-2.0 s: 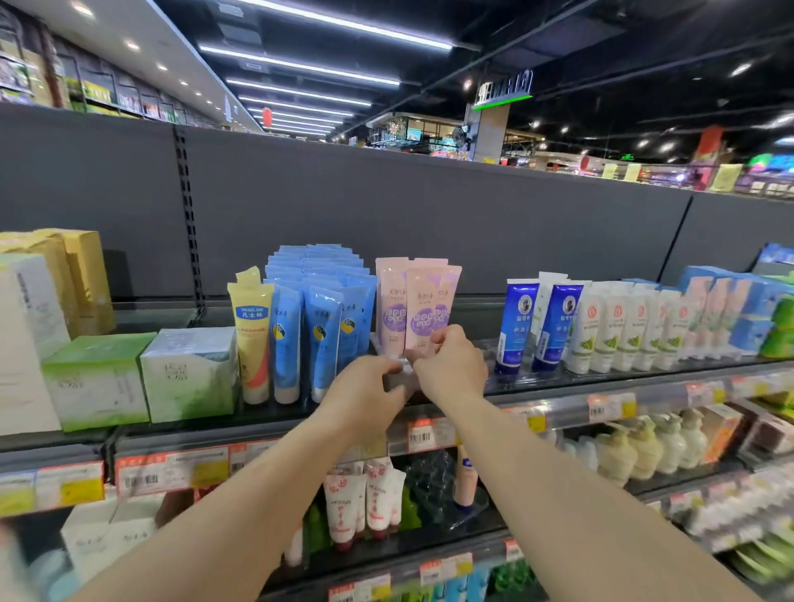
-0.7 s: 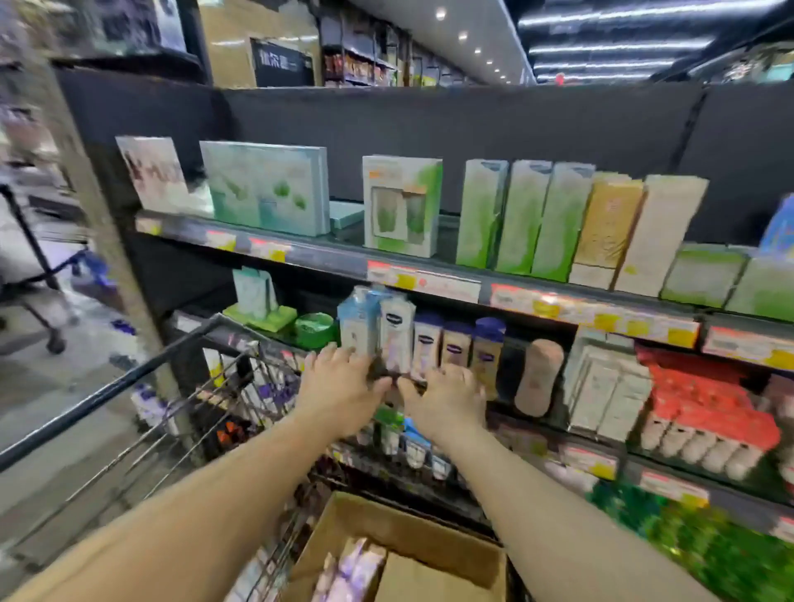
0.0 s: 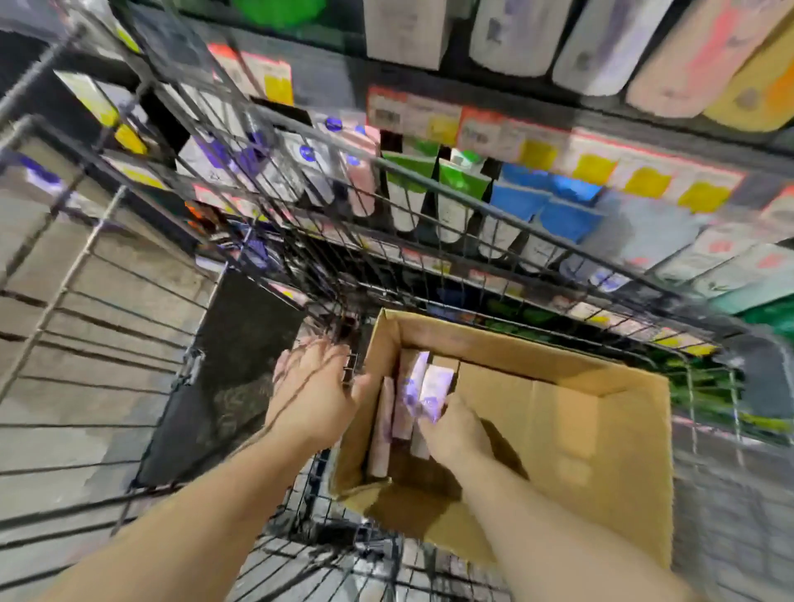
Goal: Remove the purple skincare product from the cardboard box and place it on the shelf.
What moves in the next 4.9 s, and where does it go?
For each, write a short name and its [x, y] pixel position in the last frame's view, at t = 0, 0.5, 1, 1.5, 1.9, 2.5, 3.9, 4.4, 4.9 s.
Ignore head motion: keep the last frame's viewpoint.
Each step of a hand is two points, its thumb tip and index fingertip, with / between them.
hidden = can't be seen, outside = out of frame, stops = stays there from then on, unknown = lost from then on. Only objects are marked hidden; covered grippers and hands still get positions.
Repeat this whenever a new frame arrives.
pink tube with purple label: [434, 391] [432, 377] [354, 348] [376, 342] outside hidden hidden hidden hidden
pink tube with purple label: [407, 395] [407, 395] [409, 393] [422, 379] outside hidden hidden hidden hidden
left hand: [369, 370]/[346, 348] [397, 375]/[385, 368] [377, 357]/[375, 361] [403, 358]/[398, 372] outside unknown
right hand: [418, 408]/[439, 407] [413, 403]/[432, 388] [414, 414]/[423, 398] [424, 413]/[414, 409] outside unknown

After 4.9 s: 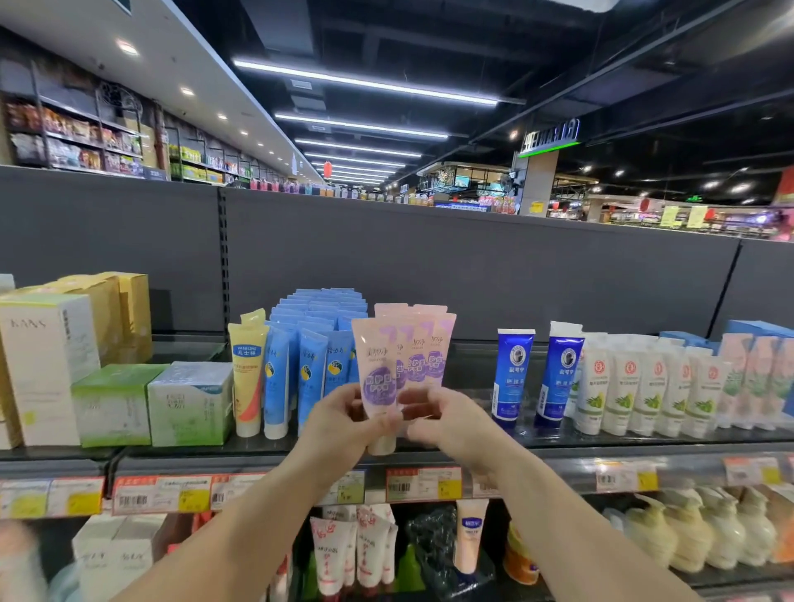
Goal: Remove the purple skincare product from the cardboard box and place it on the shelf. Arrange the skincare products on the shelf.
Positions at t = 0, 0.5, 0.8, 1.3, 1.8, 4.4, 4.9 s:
pink tube with purple label: [378, 379] [394, 358] stops
left hand: [402, 413]/[391, 394] [409, 411]/[412, 393] [400, 421]/[399, 402] [400, 424]/[405, 403] [414, 411]/[405, 395] outside outside
right hand: [398, 426]/[395, 398] [433, 389]/[445, 374] [429, 392]/[439, 378] [425, 389]/[441, 380] [429, 386]/[442, 385] outside outside

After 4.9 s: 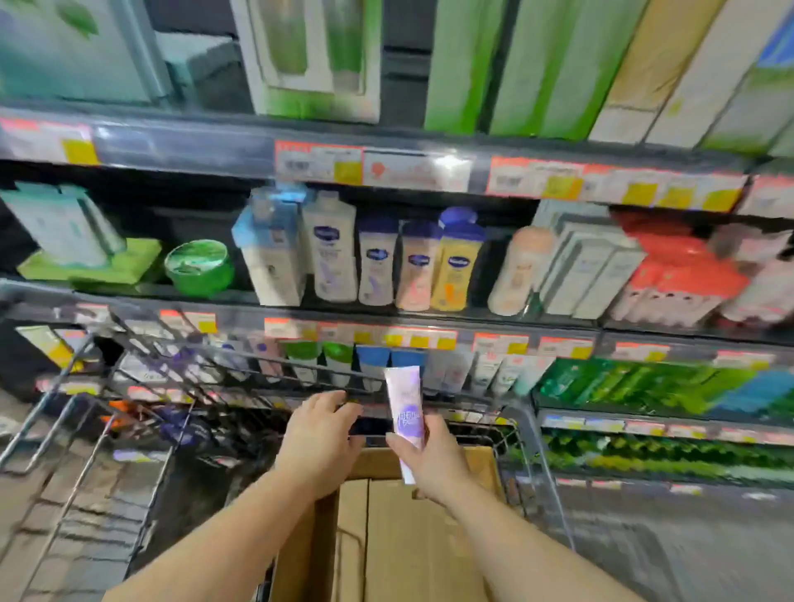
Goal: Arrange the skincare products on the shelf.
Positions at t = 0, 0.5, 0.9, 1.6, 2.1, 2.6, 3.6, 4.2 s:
pink tube with purple label: [407, 416] outside outside outside outside outside outside outside
left hand: [363, 441]/[359, 410] outside/[780, 331] outside outside outside outside outside outside
right hand: [382, 436]/[407, 432] outside outside outside outside outside outside outside

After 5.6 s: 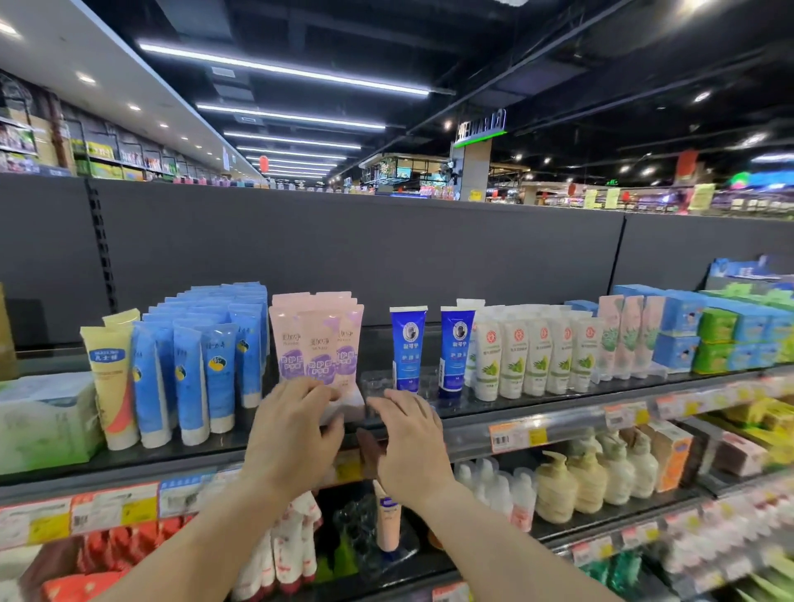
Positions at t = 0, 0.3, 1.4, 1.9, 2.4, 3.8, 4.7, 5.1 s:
left hand: [340, 424]/[339, 405] [420, 417]/[407, 391] [472, 415]/[453, 403] [550, 416]/[518, 389] [612, 408]/[581, 378] [636, 377]/[618, 368] [634, 404]/[609, 369] [580, 394]/[568, 387]
right hand: [369, 432]/[368, 390] [449, 411]/[451, 385] [497, 409]/[489, 385] [590, 397]/[582, 382] [640, 373]/[625, 360] [667, 374]/[654, 368] [672, 370]/[658, 353] [643, 386]/[628, 380]

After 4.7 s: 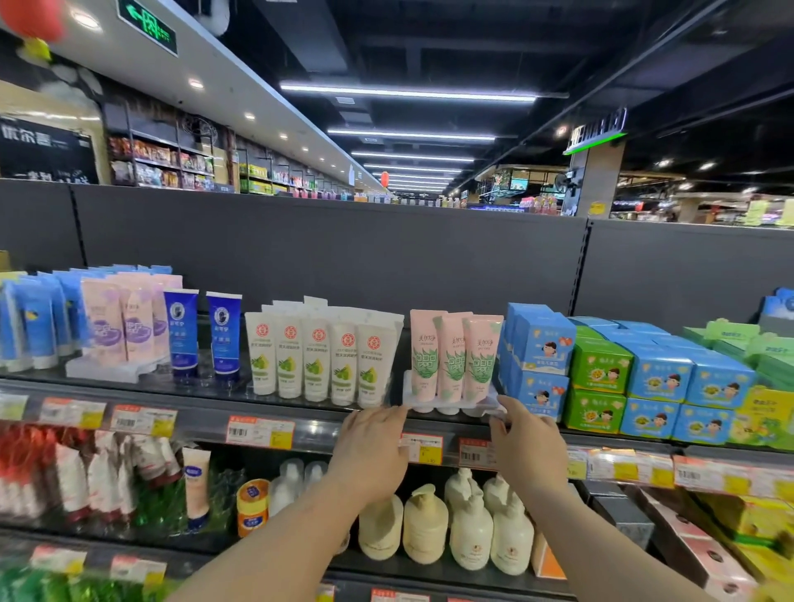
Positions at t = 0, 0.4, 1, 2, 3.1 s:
left hand: [406, 436]/[403, 391] [315, 404]/[317, 395] [257, 395]/[257, 393] [408, 427]/[413, 399] [347, 419]/[342, 390]
right hand: [498, 411]/[503, 389] [408, 414]/[403, 404] [362, 410]/[364, 412] [479, 419]/[504, 395] [408, 421]/[424, 394]

